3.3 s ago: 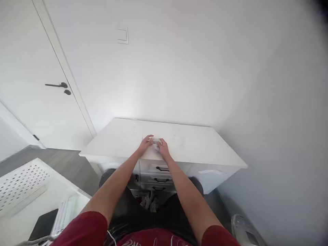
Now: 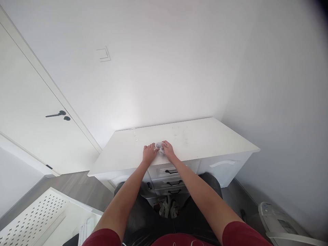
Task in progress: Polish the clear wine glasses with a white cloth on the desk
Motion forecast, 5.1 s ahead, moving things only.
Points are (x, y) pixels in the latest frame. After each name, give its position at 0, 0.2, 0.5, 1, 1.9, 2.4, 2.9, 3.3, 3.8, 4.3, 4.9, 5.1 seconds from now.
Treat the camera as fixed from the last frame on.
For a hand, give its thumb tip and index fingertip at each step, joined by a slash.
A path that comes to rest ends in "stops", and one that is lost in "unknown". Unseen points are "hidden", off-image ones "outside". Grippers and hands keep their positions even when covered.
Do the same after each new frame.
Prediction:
left hand: (158, 148)/(156, 145) (158, 148)/(155, 144) (155, 149)/(155, 149) (158, 149)/(156, 146) (158, 149)/(157, 145) (157, 149)/(157, 149) (157, 149)/(156, 151) (157, 149)/(156, 150) (156, 149)/(156, 151) (156, 148)/(156, 146) (155, 148)/(155, 152) (155, 148)/(155, 151)
right hand: (163, 144)/(161, 144) (165, 142)/(163, 140) (158, 148)/(154, 147) (163, 148)/(159, 142) (164, 149)/(160, 144) (165, 148)/(160, 141) (164, 148)/(160, 142) (165, 147)/(161, 140) (164, 149)/(158, 143) (166, 147)/(161, 140) (165, 148)/(160, 141) (165, 149)/(159, 143)

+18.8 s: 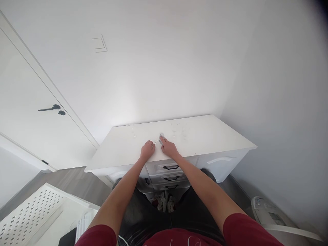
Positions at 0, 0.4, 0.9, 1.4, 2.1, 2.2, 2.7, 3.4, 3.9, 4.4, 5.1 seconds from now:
right hand: (164, 145)/(161, 136) (164, 146)/(158, 138) (165, 143)/(165, 135) (165, 143)/(165, 135) (163, 145)/(160, 142) (162, 146)/(160, 145) (161, 148)/(157, 144) (161, 149)/(157, 147) (161, 148)/(159, 144) (160, 149)/(155, 147) (159, 147)/(160, 144)

